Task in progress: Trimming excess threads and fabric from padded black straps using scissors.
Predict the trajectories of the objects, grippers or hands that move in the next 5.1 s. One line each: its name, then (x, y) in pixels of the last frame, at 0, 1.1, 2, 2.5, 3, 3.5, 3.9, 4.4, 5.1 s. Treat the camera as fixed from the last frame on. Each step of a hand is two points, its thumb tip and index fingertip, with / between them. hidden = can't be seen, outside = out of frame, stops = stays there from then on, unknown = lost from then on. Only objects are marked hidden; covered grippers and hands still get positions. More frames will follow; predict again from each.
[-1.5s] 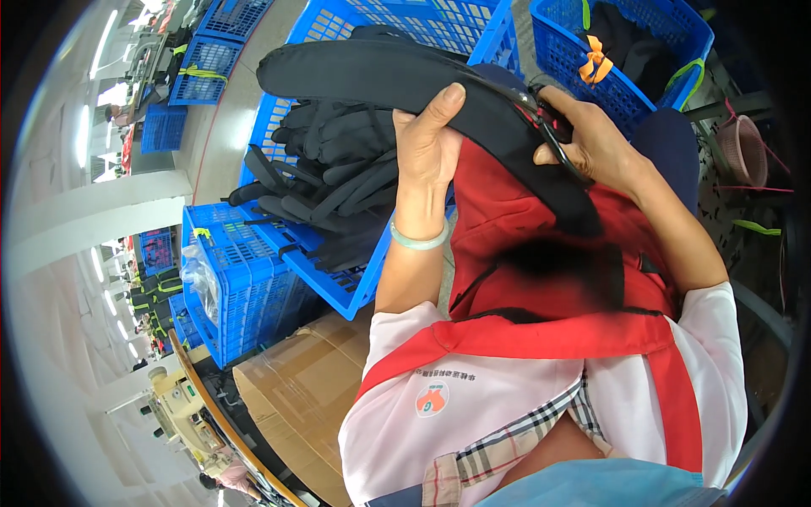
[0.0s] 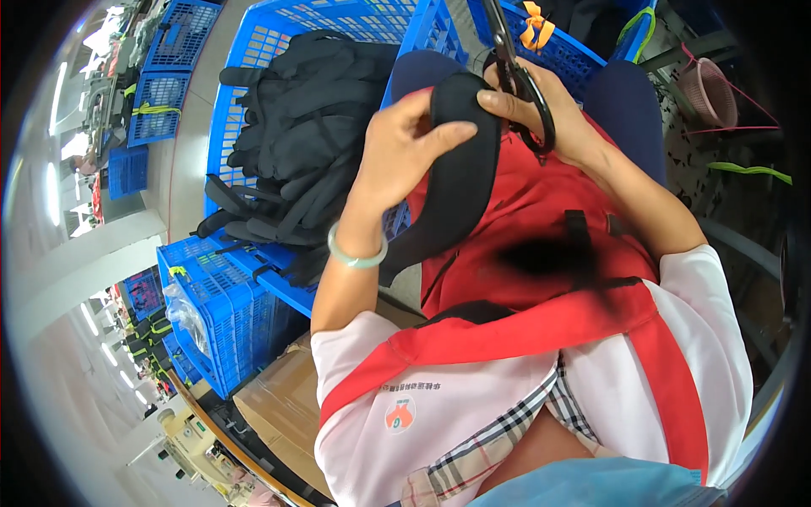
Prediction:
black-handled scissors: (508, 61) (506, 114) (522, 113) (517, 112) (481, 102) (439, 124) (436, 124) (433, 137) (446, 130)
padded black strap: (456, 196) (449, 199) (450, 207) (440, 206) (430, 191) (418, 200) stops
left hand: (470, 137)/(449, 141) (436, 105)/(435, 100) (459, 122)/(457, 108) (426, 113)/(429, 101) (377, 92)/(390, 87) (342, 99)/(355, 92) (369, 114)/(372, 108) (356, 114)/(358, 109) (377, 115)/(373, 111)
right hand: (479, 95)/(496, 96) (503, 163)/(523, 128) (522, 152)/(541, 127) (513, 152)/(525, 137) (478, 164)/(487, 127) (437, 190)/(452, 149) (435, 189)/(448, 155) (433, 201)/(447, 151) (445, 185)/(460, 154)

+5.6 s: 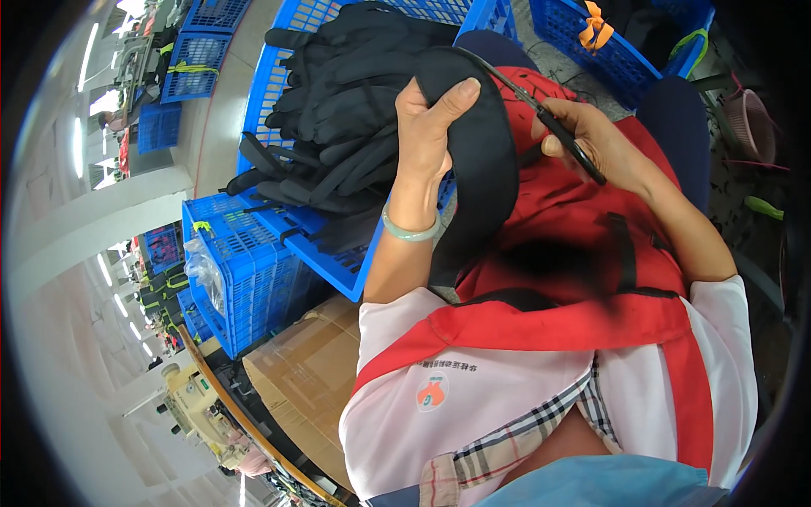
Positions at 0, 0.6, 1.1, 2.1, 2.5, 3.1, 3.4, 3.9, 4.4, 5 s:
black-handled scissors: (539, 110) (635, 8) (601, 71) (586, 120) (591, 124) (577, 123) (573, 122) (583, 113) (646, 60) (676, 29)
padded black strap: (484, 177) (538, 104) (448, 78) (445, 74) (432, 79) (451, 81) (458, 82) (460, 82) (613, 154) (647, 24)
left hand: (473, 84)/(464, 77) (577, 147)/(579, 114) (514, 96)/(490, 60) (470, 86)/(464, 65) (475, 99)/(462, 80) (522, 119)/(504, 89) (519, 127)/(503, 83) (513, 140)/(506, 92) (531, 222)/(552, 200) (477, 63)/(479, 57)
right hand: (534, 147)/(552, 146) (591, 20)/(585, 21) (572, 105)/(574, 101) (557, 142)/(572, 131) (571, 151)/(586, 141) (556, 154)/(566, 138) (572, 165)/(574, 145) (578, 145)/(586, 134) (652, 106)/(647, 81) (663, 24)/(668, 29)

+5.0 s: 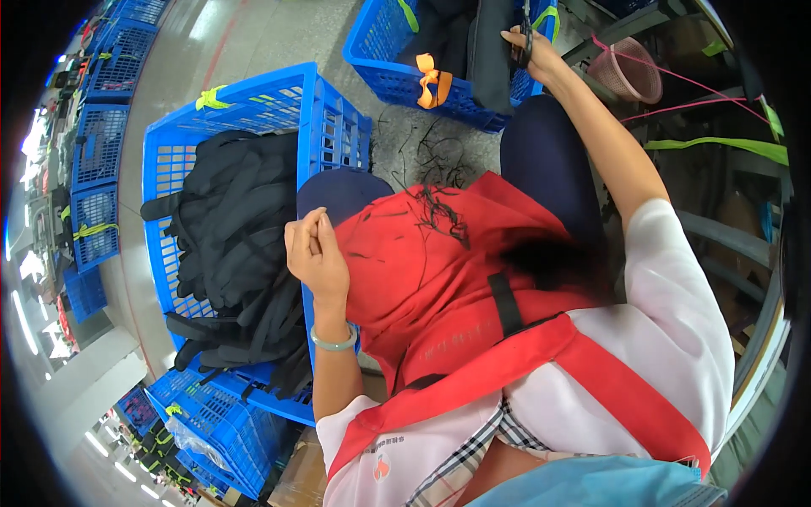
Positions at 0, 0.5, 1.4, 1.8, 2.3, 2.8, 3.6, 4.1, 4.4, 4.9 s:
black-handled scissors: (526, 32) (493, 52) (472, 104) (465, 108) (461, 110) (406, 102) (416, 231) (412, 214) (412, 251) (392, 251)
padded black strap: hidden hidden hidden hidden (278, 288) (238, 330) (339, 281) (319, 249) (282, 245) (285, 276)
left hand: (325, 216)/(325, 209) (324, 217)/(324, 209) (295, 262)/(296, 255) (300, 275)/(292, 262) (283, 309)/(278, 297) (227, 374)/(210, 361) (283, 308)/(269, 297) (385, 277)/(379, 257) (369, 268)/(358, 251) (325, 280)/(302, 260)
right hand: (509, 35)/(516, 37) (490, 69)/(498, 66) (485, 117)/(477, 104) (484, 115)/(478, 105) (476, 117)/(472, 105) (404, 148)/(390, 115) (415, 269)/(418, 249) (397, 263)/(408, 243) (419, 282)/(427, 259) (421, 309)/(406, 247)

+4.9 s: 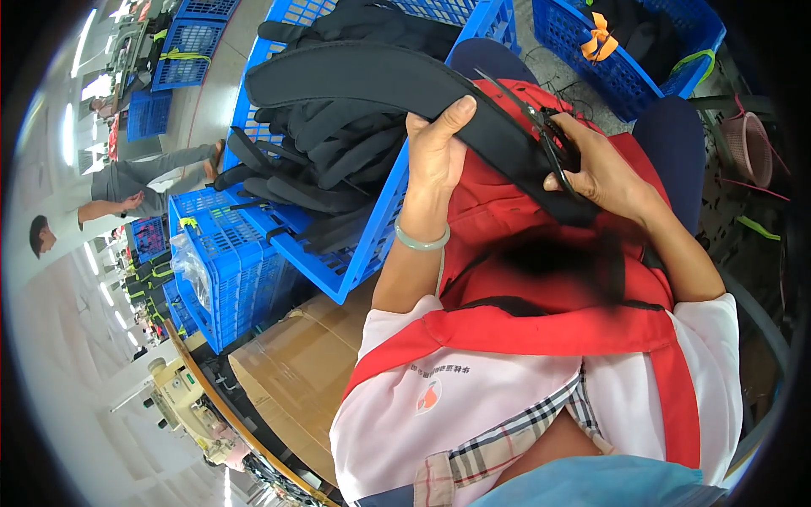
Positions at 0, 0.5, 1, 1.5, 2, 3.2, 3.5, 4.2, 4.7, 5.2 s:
black-handled scissors: (537, 120) (547, 122) (569, 113) (533, 113) (529, 110) (531, 106) (533, 103) (580, 60) (583, 79) (555, 126)
padded black strap: (424, 86) (423, 72) (412, 55) (411, 82) (415, 88) (422, 80) (424, 75) (305, 48) (503, 200) (489, 186)
left hand: (468, 104)/(452, 79) (488, 103)/(477, 85) (483, 89)/(472, 67) (450, 87)/(440, 73) (466, 101)/(450, 78) (474, 95)/(461, 72) (478, 91)/(463, 64) (325, 49)/(335, 30) (512, 149)/(507, 138) (477, 85)/(479, 82)
right hand: (542, 187)/(547, 129) (543, 167)/(549, 117) (548, 146)/(552, 117) (525, 158)/(540, 119) (523, 157)/(541, 116) (530, 164)/(536, 122) (532, 163)/(543, 113) (560, 107)/(568, 98) (546, 109)/(555, 107) (546, 193)/(561, 140)

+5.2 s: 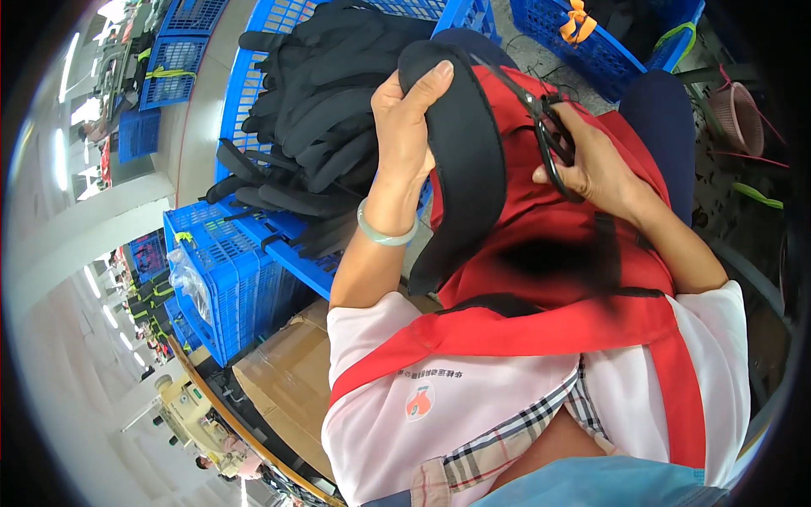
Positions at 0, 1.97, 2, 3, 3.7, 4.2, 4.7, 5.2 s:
black-handled scissors: (533, 106) (553, 105) (554, 106) (581, 120) (597, 128) (613, 130) (631, 127) (628, 112)
padded black strap: (471, 171) (480, 193) (481, 193) (484, 211) (489, 219) (500, 218) (509, 219) (510, 220)
left hand: (449, 71)/(451, 69) (486, 83)/(485, 78) (487, 85)/(486, 80) (519, 119)/(521, 102) (537, 140)/(541, 121) (562, 156)/(565, 134) (580, 172)/(587, 146) (588, 181)/(598, 157)
right hand: (531, 174)/(542, 121) (549, 150)/(567, 136) (551, 151)/(567, 139) (575, 169)/(600, 144) (596, 184)/(621, 148) (621, 188)/(639, 143) (644, 181)/(646, 122) (651, 149)/(640, 86)

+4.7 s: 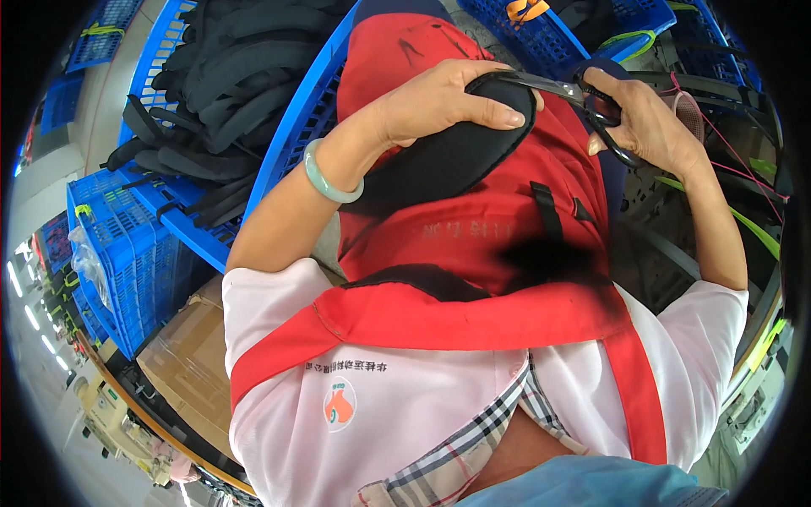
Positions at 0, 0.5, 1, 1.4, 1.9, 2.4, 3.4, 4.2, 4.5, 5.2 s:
black-handled scissors: (577, 94) (577, 79) (563, 67) (493, 56) (530, 33) (493, 85) (495, 96) (478, 95) (479, 95) (499, 108)
padded black strap: (428, 171) (431, 173) (427, 174) (397, 172) outside outside (352, 7) (353, 12) stops
left hand: (518, 125)/(527, 102) (528, 135)/(539, 114) (519, 132)/(520, 111) (475, 95)/(465, 57) (481, 79)/(480, 54) (412, 39)/(399, 11) (443, 73)/(430, 45) (433, 79)/(423, 51) (421, 75)/(411, 45) (414, 64)/(401, 33)
right hand: (585, 147)/(594, 92) (597, 118)/(596, 57) (594, 106)/(595, 52) (491, 102)/(490, 89) (479, 64)/(475, 63) (486, 154)/(498, 109) (493, 152)/(519, 126) (474, 165)/(493, 109) (475, 152)/(496, 118) (504, 188)/(507, 117)

